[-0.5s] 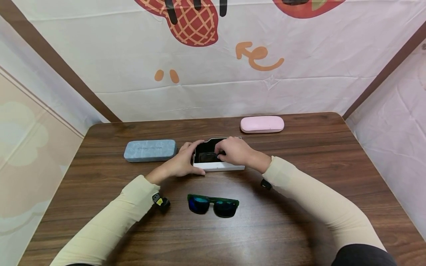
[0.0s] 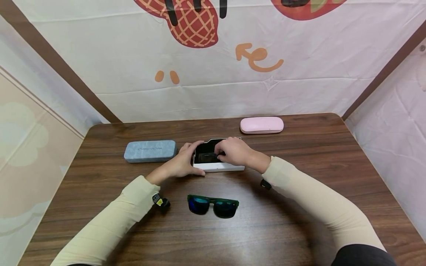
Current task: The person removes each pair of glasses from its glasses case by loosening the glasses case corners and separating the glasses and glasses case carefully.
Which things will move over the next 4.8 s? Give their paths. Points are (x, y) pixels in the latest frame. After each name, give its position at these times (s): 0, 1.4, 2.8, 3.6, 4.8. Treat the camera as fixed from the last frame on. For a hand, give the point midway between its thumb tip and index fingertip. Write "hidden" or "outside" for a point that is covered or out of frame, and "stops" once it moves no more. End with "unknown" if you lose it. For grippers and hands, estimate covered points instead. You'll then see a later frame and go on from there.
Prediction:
brown tortoiseshell sunglasses: (217, 157) (219, 148) (234, 163) (249, 177) (269, 196)
right hand: (209, 156) (210, 147) (227, 161) (242, 174) (261, 193)

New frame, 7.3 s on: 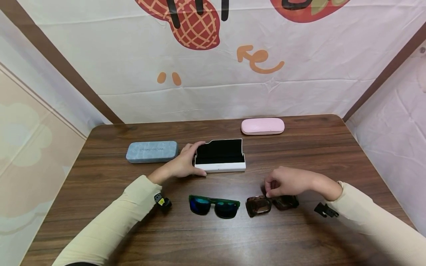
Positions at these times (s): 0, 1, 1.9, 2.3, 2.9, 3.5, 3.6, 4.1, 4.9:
right hand: (260, 195) (245, 173) (242, 157) (239, 153) (232, 146) (230, 144) (231, 144) (231, 144) (227, 147)

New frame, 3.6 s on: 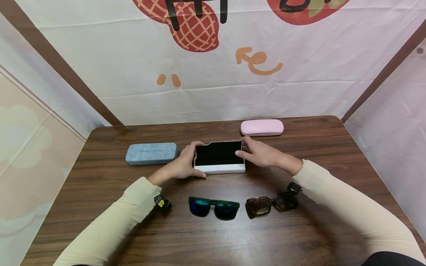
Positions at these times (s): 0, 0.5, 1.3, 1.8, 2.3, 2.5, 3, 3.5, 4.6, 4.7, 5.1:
white glasses case: (220, 159) (220, 160) (220, 161) (220, 162) (220, 163) (220, 163) (219, 164) (219, 164) (226, 159) (228, 158) (239, 154)
left hand: (197, 158) (196, 159) (196, 162) (196, 162) (196, 165) (196, 165) (197, 165) (198, 165) (203, 161) (206, 159) (216, 156)
right hand: (230, 145) (231, 145) (227, 149) (227, 154) (226, 162) (226, 163) (227, 163) (227, 164) (234, 156) (236, 154) (246, 150)

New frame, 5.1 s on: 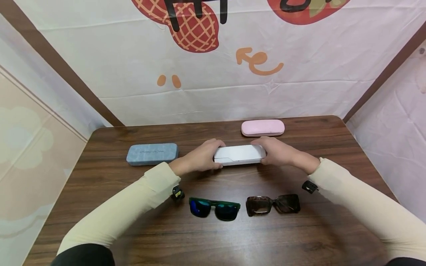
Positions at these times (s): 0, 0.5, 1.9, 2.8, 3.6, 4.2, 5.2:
white glasses case: (240, 155) (254, 151) (269, 145) (269, 144) (269, 145) (269, 144) (272, 143)
left hand: (216, 156) (230, 153) (246, 147) (246, 145) (247, 143) (252, 141) (241, 135)
right hand: (247, 151) (260, 148) (275, 143) (275, 141) (273, 141) (269, 138) (256, 136)

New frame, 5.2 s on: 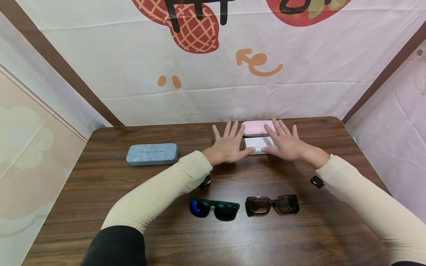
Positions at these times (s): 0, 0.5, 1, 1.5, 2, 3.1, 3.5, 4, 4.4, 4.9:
left hand: (241, 135) (230, 138) (218, 133) (200, 133) (179, 133) (135, 142) (129, 147) (130, 154) stops

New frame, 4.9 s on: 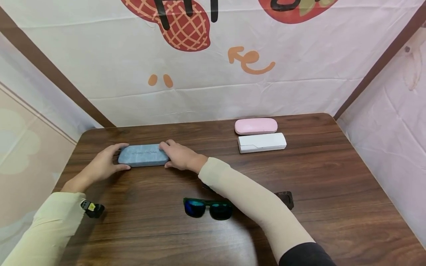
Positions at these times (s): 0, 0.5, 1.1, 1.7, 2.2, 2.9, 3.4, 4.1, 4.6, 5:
blue glasses case: (144, 155) (144, 155) (143, 155) (146, 154) (151, 152) (158, 153) (170, 154) (184, 156) (195, 159) (203, 162)
left hand: (122, 156) (121, 155) (121, 155) (123, 155) (128, 153) (136, 153) (147, 154) (160, 157) (170, 161) (179, 163)
right hand: (153, 157) (153, 156) (153, 156) (155, 154) (161, 146) (170, 148) (180, 149) (194, 152) (205, 155) (212, 159)

